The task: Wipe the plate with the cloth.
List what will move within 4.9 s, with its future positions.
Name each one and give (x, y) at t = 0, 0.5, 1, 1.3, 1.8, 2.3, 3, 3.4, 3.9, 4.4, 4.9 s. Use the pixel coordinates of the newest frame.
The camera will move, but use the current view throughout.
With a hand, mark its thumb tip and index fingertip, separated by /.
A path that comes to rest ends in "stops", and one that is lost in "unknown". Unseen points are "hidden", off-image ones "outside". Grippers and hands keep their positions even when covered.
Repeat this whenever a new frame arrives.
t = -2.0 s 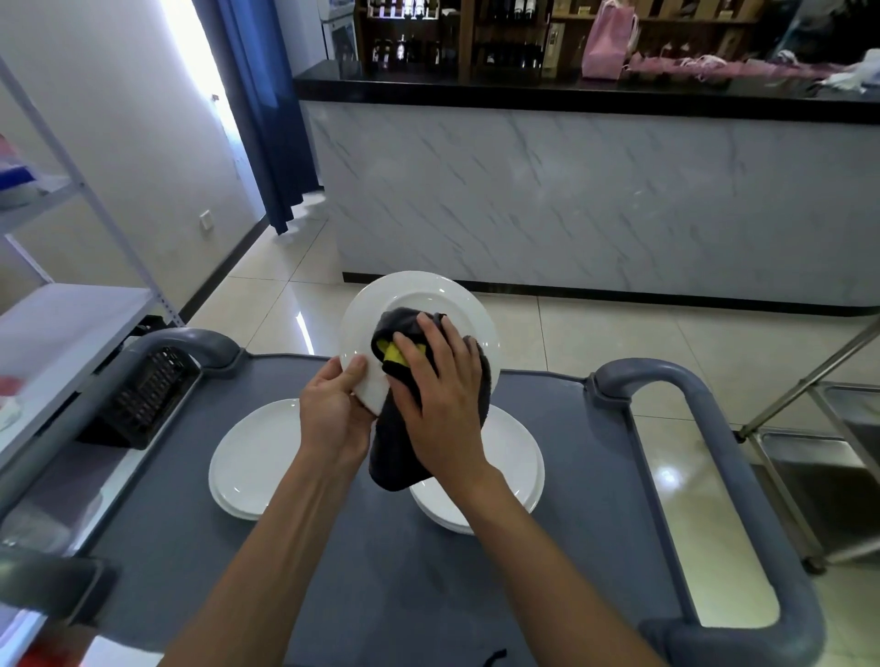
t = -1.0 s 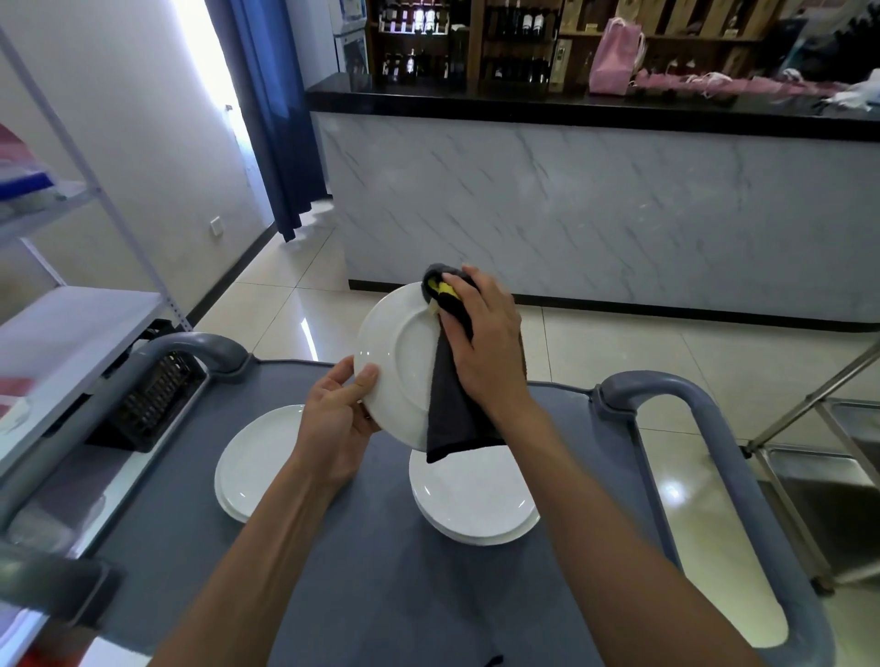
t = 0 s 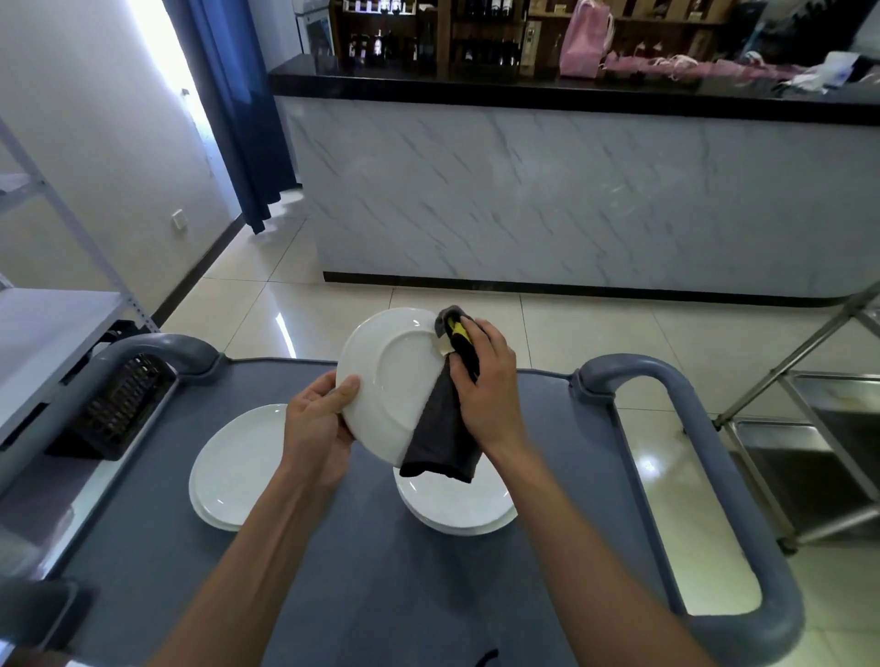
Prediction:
dark gray and yellow cloth: (447, 399) (470, 426) (515, 457) (522, 493) (512, 527) (524, 528) (417, 490) (275, 461) (232, 440) (258, 463) (257, 464)
white round plate: (410, 385) (411, 378) (454, 379) (458, 420) (462, 453) (459, 463) (468, 465) stops
left hand: (355, 380)/(363, 369) (358, 371)/(366, 364) (417, 383)/(421, 386) (431, 441)/(444, 439) (424, 510)/(452, 497) (430, 528)/(452, 512) (352, 515)/(362, 493) (209, 510)/(216, 489) (182, 480)/(191, 463) (198, 482)/(205, 466) (204, 476)/(202, 457)
right hand: (455, 355)/(464, 321) (489, 386)/(492, 354) (539, 432)/(555, 390) (544, 474)/(563, 430) (534, 512)/(558, 468) (543, 520)/(558, 476) (433, 476)/(430, 429) (289, 442)/(279, 405) (246, 425)/(234, 392) (275, 498)/(259, 458) (244, 496)/(254, 446)

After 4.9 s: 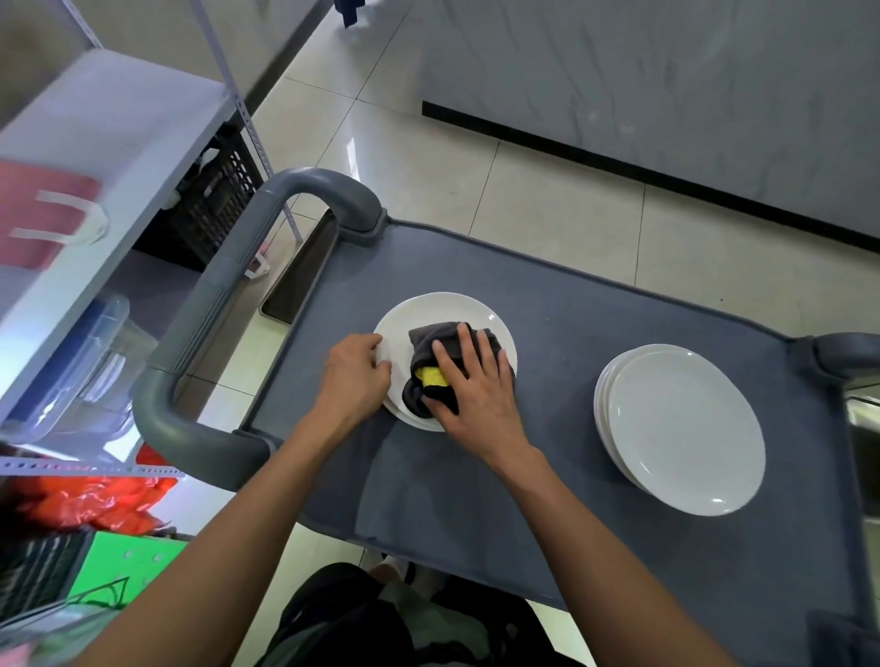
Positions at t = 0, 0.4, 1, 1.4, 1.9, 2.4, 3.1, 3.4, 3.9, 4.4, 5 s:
dark gray and yellow cloth: (443, 364) (445, 365) (449, 362) (447, 361) (457, 367) (542, 316) (710, 301) (693, 348) (720, 365) (770, 311) (706, 368)
white round plate: (444, 359) (444, 359) (444, 359) (446, 357) (454, 365) (550, 350) (628, 297) (652, 290) (659, 299) (716, 351) (683, 326)
left hand: (385, 362)/(376, 338) (382, 353)/(379, 357) (387, 349)/(391, 348) (385, 353)/(384, 345) (402, 380)/(420, 354) (486, 368)/(506, 330) (568, 355)/(583, 319) (597, 351)/(605, 310) (601, 353)/(590, 284) (654, 389)/(666, 318) (618, 374)/(633, 304)
right hand: (429, 396)/(439, 342) (419, 394)/(434, 343) (425, 393)/(438, 340) (424, 391)/(437, 340) (446, 399)/(434, 345) (519, 344)/(509, 283) (683, 335)/(672, 273) (663, 378)/(671, 322) (705, 401)/(712, 342) (739, 333)/(771, 269) (683, 405)/(700, 346)

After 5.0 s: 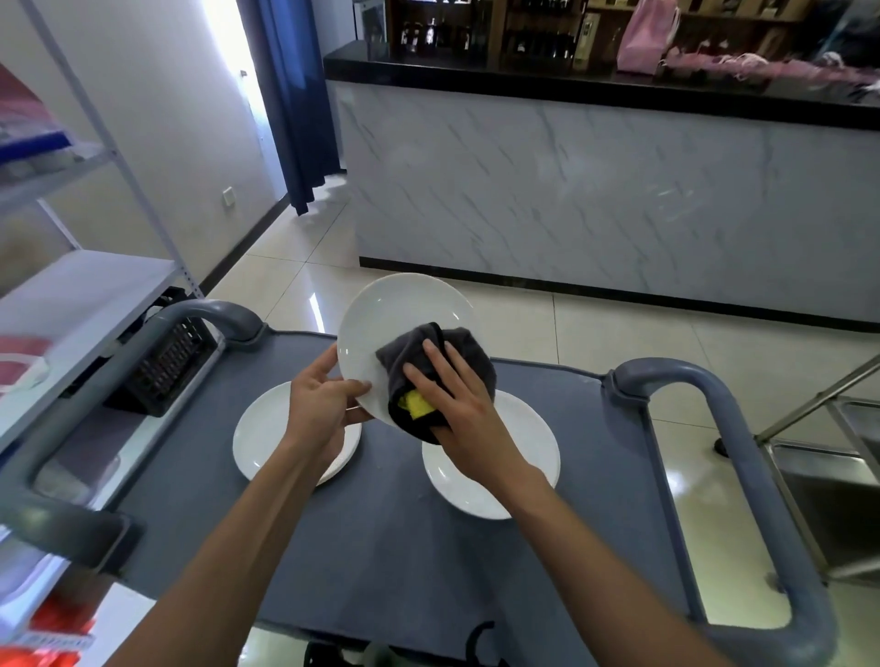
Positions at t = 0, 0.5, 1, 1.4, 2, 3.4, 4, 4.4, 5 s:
dark gray and yellow cloth: (432, 377) (442, 361) (441, 333) (456, 337) (432, 371) (418, 351) (409, 327) (410, 330) (417, 340)
white round plate: (411, 351) (444, 381) (437, 389) (408, 364) (399, 321) (427, 382) (395, 354) (378, 340) (373, 349)
left hand: (371, 391)/(364, 339) (395, 404)/(400, 354) (383, 413)/(390, 361) (358, 403)/(357, 353) (361, 366)/(346, 315) (371, 390)/(382, 342) (341, 370)/(348, 323) (321, 356)/(332, 313) (317, 343)/(329, 320)
right hand: (434, 412)/(412, 359) (433, 381)/(421, 333) (423, 350)/(411, 302) (451, 362)/(450, 309) (420, 399)/(418, 346) (413, 353)/(406, 310) (386, 331)/(414, 285) (393, 341)/(428, 288) (409, 346)/(439, 290)

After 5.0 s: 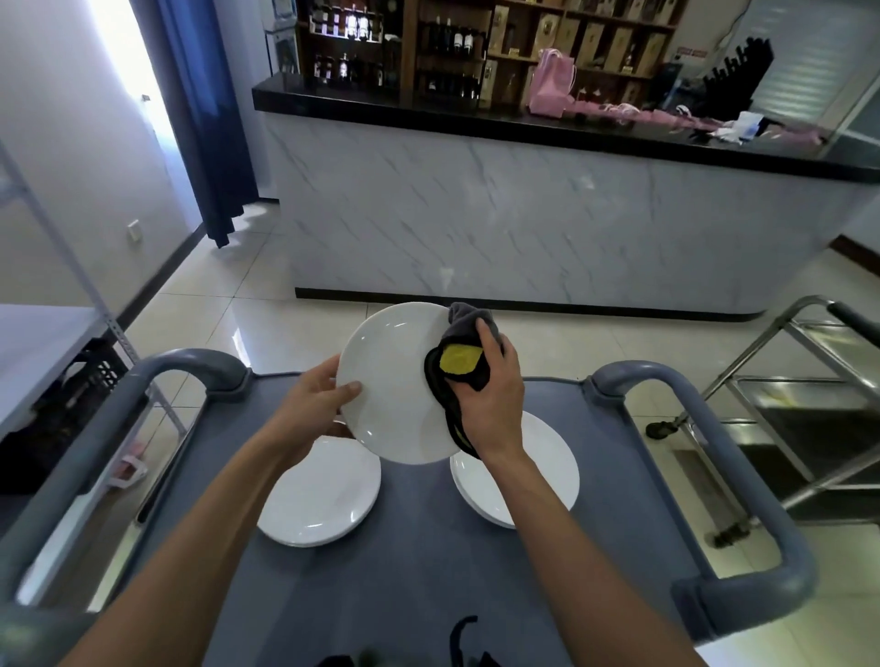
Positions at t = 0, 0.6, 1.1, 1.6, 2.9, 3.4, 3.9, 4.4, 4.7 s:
dark gray and yellow cloth: (461, 369) (471, 366) (475, 365) (497, 361) (496, 355) (511, 381) (501, 417) (492, 426) (501, 410)
white round plate: (413, 382) (429, 393) (433, 395) (449, 390) (447, 389) (455, 410) (455, 396) (435, 376) (456, 361)
left hand: (358, 383)/(369, 358) (355, 366)/(388, 402) (378, 372)/(401, 414) (413, 408)/(411, 402) (386, 370)/(410, 416) (408, 417)/(429, 425) (401, 402)/(407, 394) (402, 392)/(398, 370) (432, 380)/(417, 354)
right hand: (451, 375)/(478, 320) (475, 392)/(481, 336) (469, 386)/(480, 349) (492, 378)/(509, 328) (492, 370)/(511, 325) (509, 389)/(524, 359) (511, 424)/(504, 391) (508, 438)/(483, 395) (515, 427)/(502, 372)

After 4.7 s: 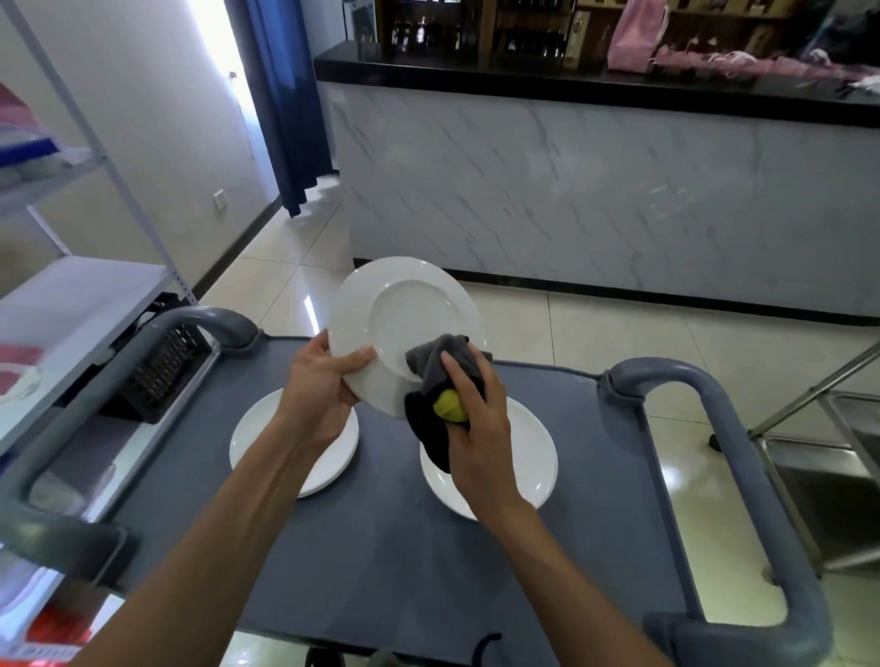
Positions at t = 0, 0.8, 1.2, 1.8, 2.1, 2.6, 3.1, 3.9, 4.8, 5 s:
dark gray and yellow cloth: (444, 393) (420, 348) (424, 348) (474, 361) (436, 380) (413, 415) (434, 373) (456, 368) (577, 436) (591, 452)
white round plate: (406, 337) (423, 375) (417, 386) (397, 370) (395, 352) (396, 363) (431, 385) (418, 388) (505, 386) (500, 407)
left hand: (372, 354)/(367, 326) (395, 385)/(394, 348) (391, 395)/(390, 356) (354, 385)/(357, 360) (359, 369)/(360, 344) (362, 379)/(363, 355) (400, 391)/(402, 362) (381, 395)/(387, 371) (470, 414)/(493, 404) (470, 436)/(502, 428)
right hand: (462, 414)/(448, 353) (415, 345)/(399, 306) (434, 342)/(411, 305) (469, 339)/(479, 297) (439, 381)/(439, 332) (409, 429)/(395, 384) (435, 369)/(416, 329) (442, 361)/(459, 302) (578, 426)/(594, 378) (593, 445)/(606, 395)

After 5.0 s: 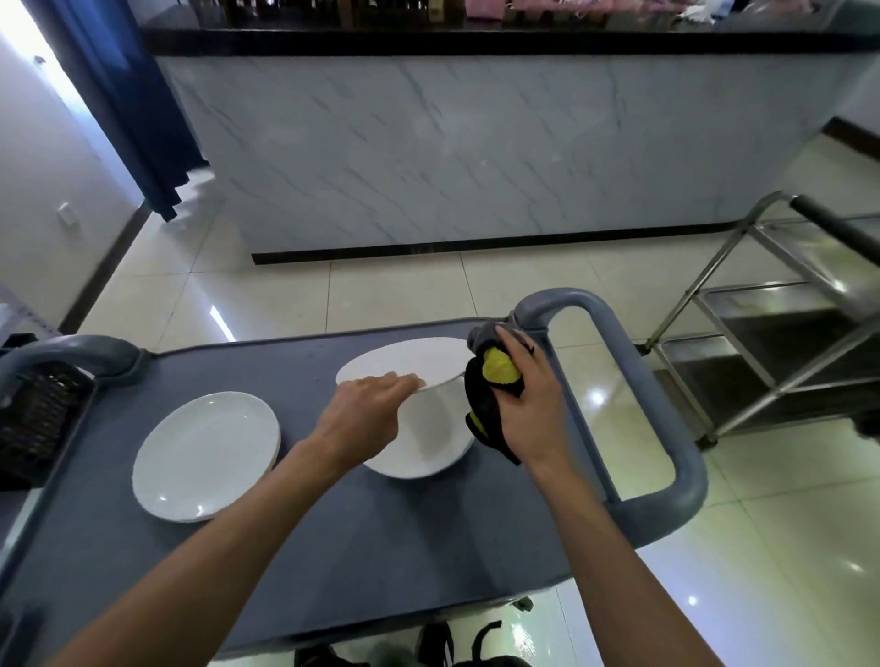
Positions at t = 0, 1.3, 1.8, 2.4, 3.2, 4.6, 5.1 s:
dark gray and yellow cloth: (495, 385) (472, 416) (455, 419) (348, 413) (159, 441) (190, 444) (180, 449)
white round plate: (408, 366) (407, 409) stops
left hand: (383, 400)/(413, 385) (375, 476)/(410, 442) (397, 470)/(416, 443) (321, 467)/(323, 464) (140, 493)/(142, 491) (152, 480)/(165, 452) (150, 499)/(170, 450)
right hand: (496, 378)/(498, 329) (479, 415)/(472, 364) (466, 427)/(452, 372) (348, 413)/(333, 365) (176, 447)/(142, 410) (186, 470)/(180, 433) (177, 472)/(167, 438)

